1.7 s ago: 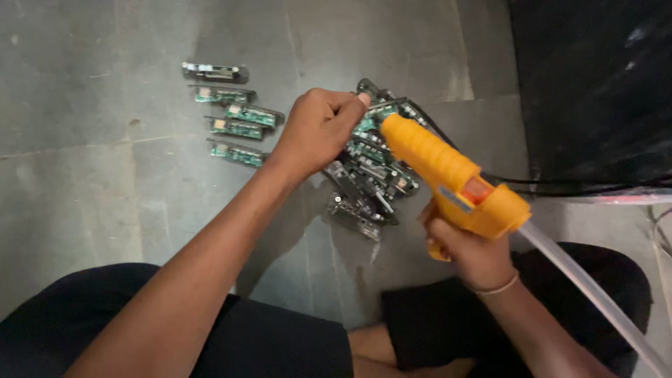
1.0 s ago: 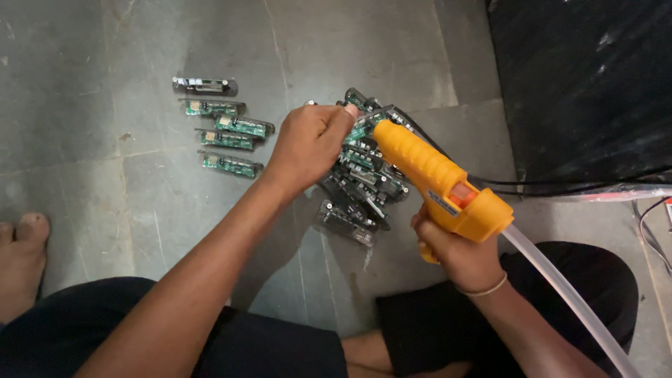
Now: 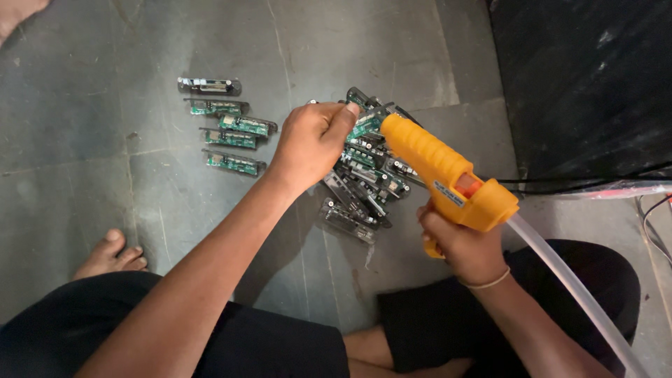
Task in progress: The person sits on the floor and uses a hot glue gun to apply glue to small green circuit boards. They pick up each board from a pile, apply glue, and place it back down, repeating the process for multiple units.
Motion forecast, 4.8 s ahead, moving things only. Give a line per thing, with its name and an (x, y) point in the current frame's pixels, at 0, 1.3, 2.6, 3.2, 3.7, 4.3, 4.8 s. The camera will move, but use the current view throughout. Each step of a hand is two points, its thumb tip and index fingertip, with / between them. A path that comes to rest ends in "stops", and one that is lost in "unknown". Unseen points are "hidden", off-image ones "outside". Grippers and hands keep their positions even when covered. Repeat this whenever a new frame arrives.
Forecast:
yellow hot glue gun: (447, 175) (451, 174) (465, 165) stops
left hand: (355, 105)/(340, 132) (353, 109)/(334, 140) (349, 106)/(334, 135) (346, 103)/(327, 135) (340, 97)/(327, 136) (337, 105)/(349, 132) (337, 105)/(343, 133)
right hand: (427, 217)/(432, 205) (427, 215)/(432, 199) (450, 207)/(451, 178) (448, 212)/(449, 181) (448, 214)/(449, 185) (445, 213)/(444, 190) (446, 212)/(446, 191)

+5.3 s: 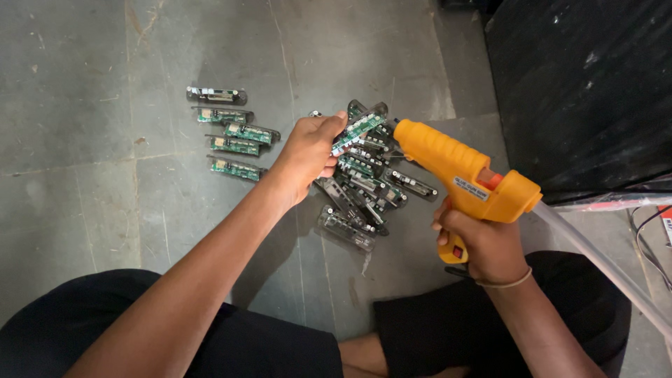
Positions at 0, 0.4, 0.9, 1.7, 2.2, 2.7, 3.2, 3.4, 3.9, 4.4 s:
yellow hot glue gun: (466, 173) (468, 173) (467, 170) (452, 175) (449, 180) (450, 181) (457, 178) (459, 177) stops
green circuit board with black panel: (358, 130) (357, 128) (353, 123) (348, 100) stops
left hand: (344, 115)/(346, 142) (343, 114)/(352, 140) (337, 105)/(343, 135) (347, 106)/(346, 103) (347, 102)/(353, 106) (342, 98)/(355, 114) stops
right hand: (444, 217)/(444, 199) (448, 217)/(449, 191) (448, 208)/(454, 175) (436, 219)/(433, 206) (433, 225)/(432, 206) (433, 225)/(434, 210) (438, 222)/(440, 203) (441, 221)/(440, 204) (439, 220)/(440, 206) (444, 222)/(442, 202)

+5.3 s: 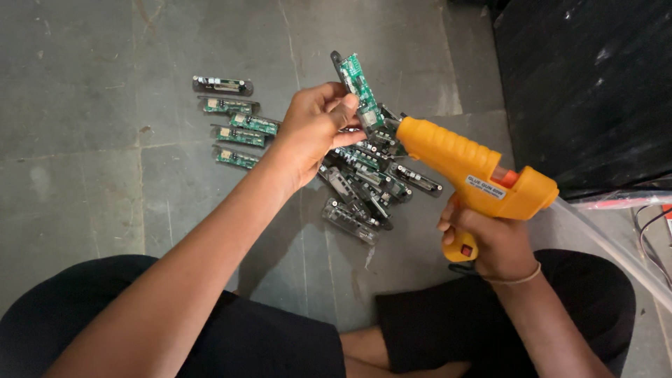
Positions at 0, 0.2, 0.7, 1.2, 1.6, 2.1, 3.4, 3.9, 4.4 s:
yellow hot glue gun: (475, 169) (475, 170) (511, 156) (513, 171) (647, 147) (623, 163) outside (524, 68) (482, 143)
green circuit board with black panel: (358, 92) (355, 90) (324, 105) (189, 161) (180, 160) (193, 159) stops
left hand: (355, 97)/(362, 101) (353, 94)/(360, 100) (302, 114)/(317, 103) (175, 147)/(174, 142) (169, 147)/(180, 136) outside (139, 277)/(149, 262) (164, 276)/(174, 258) (317, 200)/(316, 198)
right hand: (459, 219)/(454, 197) (459, 221)/(453, 204) (479, 190)/(481, 172) (486, 192)/(495, 167) (615, 189)/(586, 171) (576, 191)/(589, 154) outside (491, 101)/(506, 62) (458, 173)/(464, 146)

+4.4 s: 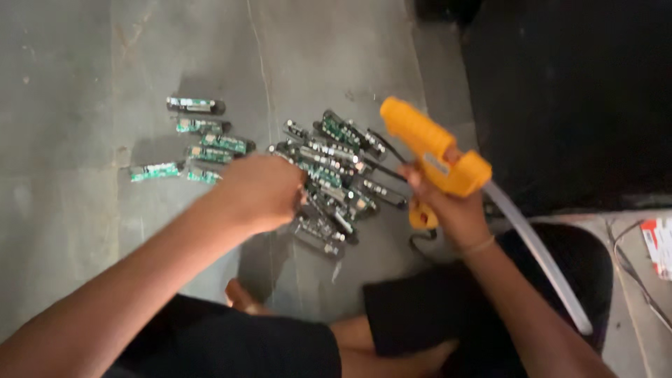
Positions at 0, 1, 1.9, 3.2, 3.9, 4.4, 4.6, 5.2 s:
yellow hot glue gun: (433, 150) (443, 160) (447, 158) (461, 162) (469, 153) (469, 147) (461, 145) (439, 165)
green circuit board with black panel: (327, 205) (322, 220) (338, 134) (351, 90) (349, 86) (358, 54) (325, 96) (352, 105)
left hand: (287, 201)/(287, 200) (304, 217)/(285, 211) (326, 127)/(330, 107) (336, 104)/(340, 94) (337, 95)/(342, 83) (346, 65)/(347, 44) (320, 107)/(317, 79) (339, 115)/(334, 95)
right hand: (412, 177)/(419, 153) (424, 185)/(428, 160) (432, 184)/(431, 157) (443, 185)/(441, 157) (448, 175)/(449, 154) (450, 168)/(449, 146) (443, 174)/(442, 147) (421, 197)/(417, 168)

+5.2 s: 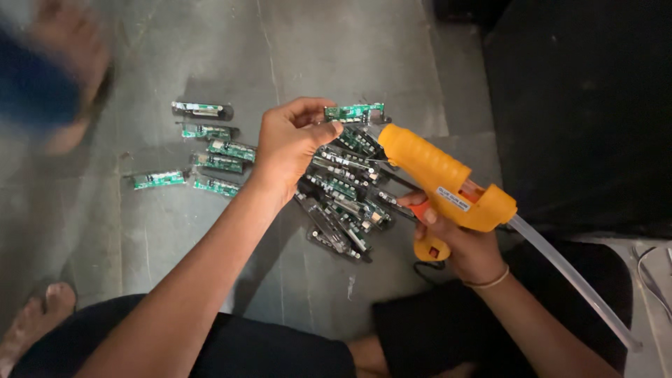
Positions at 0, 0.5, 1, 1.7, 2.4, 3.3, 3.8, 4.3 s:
yellow hot glue gun: (444, 182) (437, 182) (452, 182) (441, 184) (425, 195) (416, 203) (418, 204) (422, 200)
green circuit board with black panel: (354, 113) (372, 121) (338, 126) (344, 148) (350, 154) stops
left hand: (342, 128)/(337, 107) (356, 137)/(351, 116) (310, 95)/(324, 93) (340, 136)/(352, 127) (346, 148)/(365, 134) (339, 148)/(363, 140) (337, 143)/(363, 143) (340, 139)/(364, 142)
right hand: (426, 215)/(422, 183) (419, 209)/(419, 188) (438, 211)/(426, 187) (430, 214)/(422, 185) (408, 228)/(413, 211) (395, 238)/(407, 224) (397, 237)/(409, 218) (399, 235)/(412, 213)

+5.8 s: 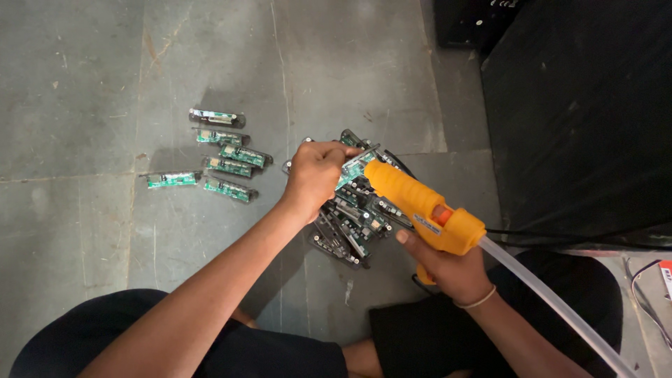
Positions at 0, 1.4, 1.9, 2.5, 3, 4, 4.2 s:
yellow hot glue gun: (424, 208) (423, 208) (426, 206) (424, 208) (424, 210) (432, 202) (442, 194)
right hand: (403, 239)/(415, 216) (404, 237)/(408, 217) (409, 237)/(411, 212) (405, 240)/(414, 222) (406, 243)/(416, 223) (411, 231)/(424, 220) (421, 223)/(428, 206)

